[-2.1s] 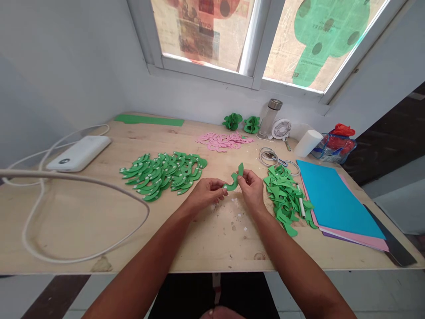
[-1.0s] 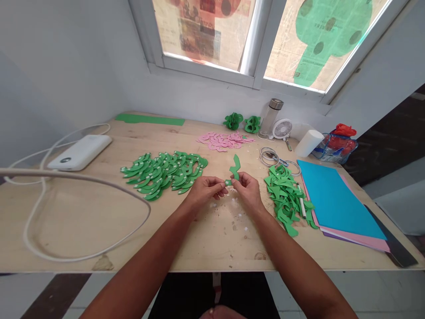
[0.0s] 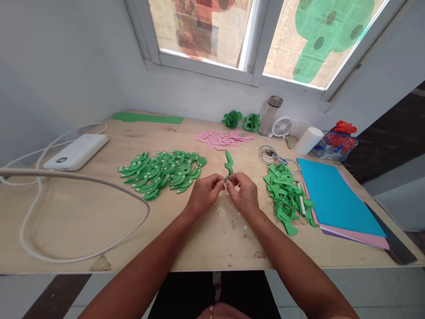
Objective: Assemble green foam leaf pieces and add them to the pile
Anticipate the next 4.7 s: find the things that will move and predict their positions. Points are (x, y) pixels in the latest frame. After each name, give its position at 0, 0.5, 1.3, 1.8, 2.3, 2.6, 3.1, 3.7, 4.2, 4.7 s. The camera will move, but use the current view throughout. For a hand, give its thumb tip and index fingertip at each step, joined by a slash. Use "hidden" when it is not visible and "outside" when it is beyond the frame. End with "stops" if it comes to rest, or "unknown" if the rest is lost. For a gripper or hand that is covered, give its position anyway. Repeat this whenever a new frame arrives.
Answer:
right hand: (229, 182)/(228, 184) (229, 182)/(227, 183) (229, 180)/(229, 183) (229, 183)/(227, 185) (230, 183)/(228, 186) (230, 184)/(229, 187) (237, 181)/(235, 181) (237, 173)/(233, 179) (233, 177)/(230, 182) (232, 179)/(228, 180)

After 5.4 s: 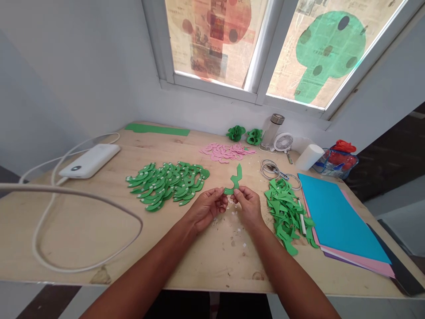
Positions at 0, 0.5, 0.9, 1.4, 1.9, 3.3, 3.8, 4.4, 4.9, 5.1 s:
green foam leaf piece: (235, 180) (238, 179) (238, 179) (236, 180) (237, 180) (238, 180) (236, 181) (232, 184) (226, 187) (231, 184)
green foam leaf piece with white adhesive dots: hidden hidden hidden hidden hidden (202, 170) (204, 170) (216, 191) (221, 192) (220, 187)
left hand: (225, 190)/(225, 197) (228, 194)/(226, 194) (228, 193)/(227, 196) (228, 193)/(228, 196) (230, 194)/(229, 198) (205, 176)/(202, 176) (205, 176)/(203, 171) (215, 192)/(217, 193) (218, 192)/(218, 188) (215, 185)/(216, 177)
right hand: (235, 191)/(232, 194) (238, 190)/(235, 192) (237, 190)/(235, 192) (237, 192)/(233, 193) (236, 192)/(234, 191) (238, 191)/(235, 190) (235, 192)/(233, 192) (233, 194)/(231, 194) (227, 199)/(225, 198) (231, 195)/(228, 194)

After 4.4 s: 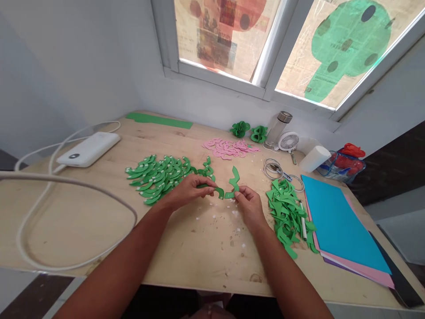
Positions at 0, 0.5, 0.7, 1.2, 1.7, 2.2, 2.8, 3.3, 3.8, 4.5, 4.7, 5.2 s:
green foam leaf piece: (234, 183) (228, 185) (233, 183) (235, 181) (231, 183) (224, 189) stops
green foam leaf piece with white adhesive dots: (218, 190) (223, 191) (221, 185) (223, 182) (220, 190) stops
left hand: (216, 190)/(218, 192) (219, 191)/(220, 186) (217, 183)/(217, 175) (222, 185)/(218, 188) (216, 189)/(213, 193) stops
right hand: (234, 194)/(232, 193) (229, 198)/(226, 197) (233, 194)/(230, 192) (234, 193)/(231, 191) (232, 194)/(229, 194) (225, 199)/(222, 198) stops

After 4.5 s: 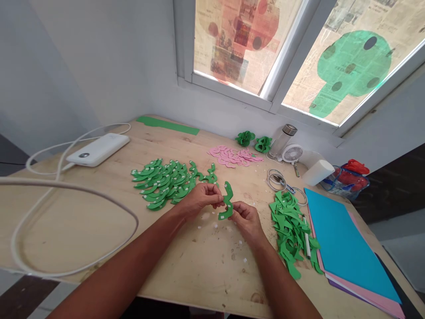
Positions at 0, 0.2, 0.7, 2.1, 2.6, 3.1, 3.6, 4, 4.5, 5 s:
green foam leaf piece: (228, 199) (228, 200) (228, 199) (235, 201) (236, 202) stops
green foam leaf piece with white adhesive dots: (227, 199) (227, 200) (227, 199) (235, 201) (235, 202) stops
left hand: (226, 199)/(221, 202) (226, 199)/(221, 202) (226, 199)/(220, 201) (232, 204)/(234, 198) (233, 205)/(235, 203) (231, 203)/(233, 201) (232, 204)/(230, 207) stops
right hand: (228, 211)/(225, 209) (228, 211)/(225, 208) (229, 212)/(225, 210) (235, 205)/(234, 210) (235, 206)/(234, 209) stops

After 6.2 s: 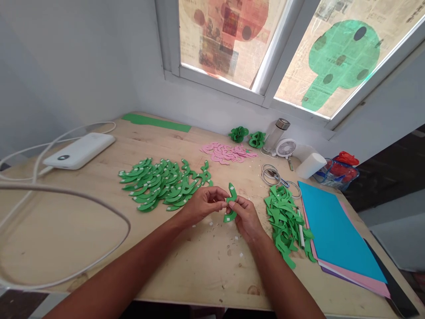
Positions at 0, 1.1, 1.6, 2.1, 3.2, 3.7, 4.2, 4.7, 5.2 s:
green foam leaf piece: (231, 200) (229, 201) (225, 196) (224, 192) (224, 190) (225, 191) (226, 192) stops
green foam leaf piece with white adhesive dots: (230, 200) (229, 201) (225, 196) (224, 192) (224, 190) (225, 191) (226, 192) stops
left hand: (230, 205)/(230, 200) (229, 202)/(226, 205) (225, 194)/(221, 199) (222, 191)/(219, 194) (222, 191)/(218, 191) (222, 192)/(220, 193) (222, 192)/(220, 193) (223, 192)/(219, 194) (224, 193)/(223, 190)

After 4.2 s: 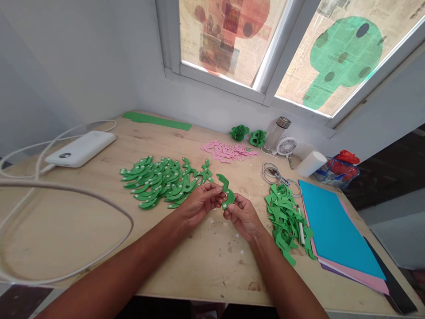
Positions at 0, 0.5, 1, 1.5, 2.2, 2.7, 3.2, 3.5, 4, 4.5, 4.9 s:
green foam leaf piece: (226, 190) (225, 191) (226, 192) (221, 195) (221, 196) (218, 197) (223, 194) (223, 194) (220, 194) (220, 196) (224, 208)
green foam leaf piece with white adhesive dots: (226, 190) (225, 191) (226, 192) (221, 195) (221, 196) (218, 197) (223, 194) (223, 194) (220, 194) (220, 196) (224, 208)
left hand: (223, 190)/(221, 191) (224, 190)/(220, 192) (225, 191)/(224, 188) (223, 188)/(218, 193) (223, 187)/(221, 188) (217, 184)/(214, 186) (223, 188)/(222, 190) (223, 187)/(221, 189) (222, 187)/(217, 189) (223, 188)/(219, 191) (229, 199)/(227, 203)
right hand: (228, 206)/(226, 202) (229, 204)/(225, 203) (229, 199)/(225, 206) (224, 203)/(219, 208) (224, 203)/(219, 208) (222, 204)/(217, 208) (226, 201)/(220, 206) (226, 201)/(220, 206) (226, 203)/(224, 209) (233, 200)/(230, 199) (232, 201)/(228, 200)

